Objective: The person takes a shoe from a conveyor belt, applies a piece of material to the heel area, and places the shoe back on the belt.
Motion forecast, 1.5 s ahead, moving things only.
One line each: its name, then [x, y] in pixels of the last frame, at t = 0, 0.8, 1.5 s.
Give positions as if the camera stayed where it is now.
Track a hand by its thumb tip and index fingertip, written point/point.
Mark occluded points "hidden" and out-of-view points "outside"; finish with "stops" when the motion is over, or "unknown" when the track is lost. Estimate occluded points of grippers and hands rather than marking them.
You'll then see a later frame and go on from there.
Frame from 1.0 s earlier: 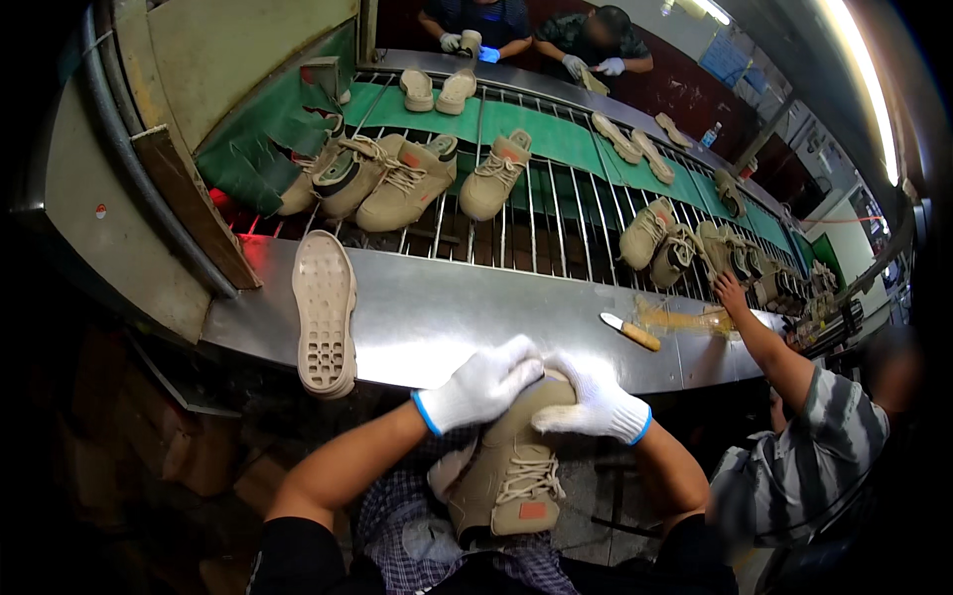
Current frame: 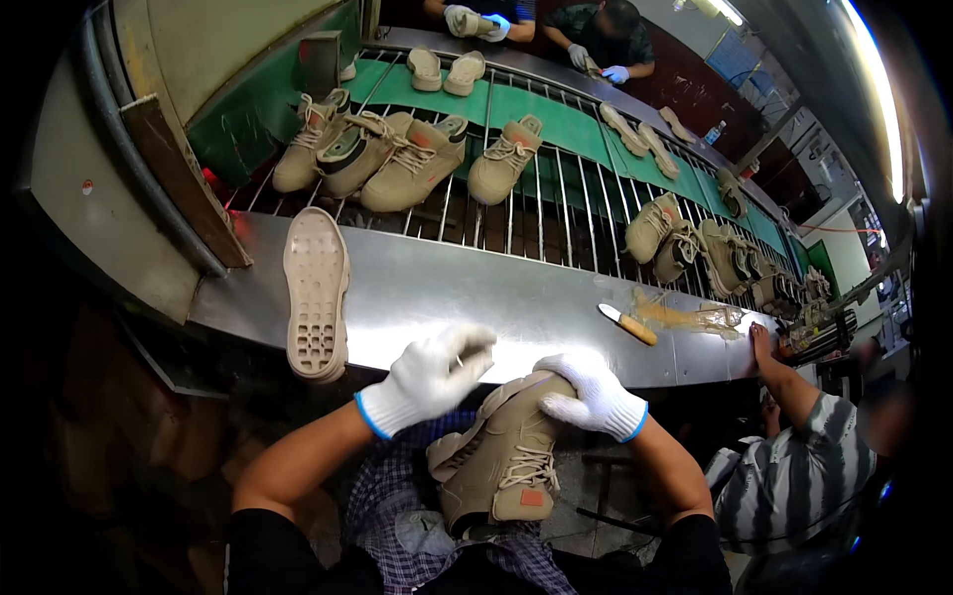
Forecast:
left hand: [488, 366]/[489, 342] [498, 433]/[526, 397] [460, 453]/[508, 417]
right hand: [542, 407]/[541, 364] [557, 440]/[547, 390] [544, 430]/[535, 376]

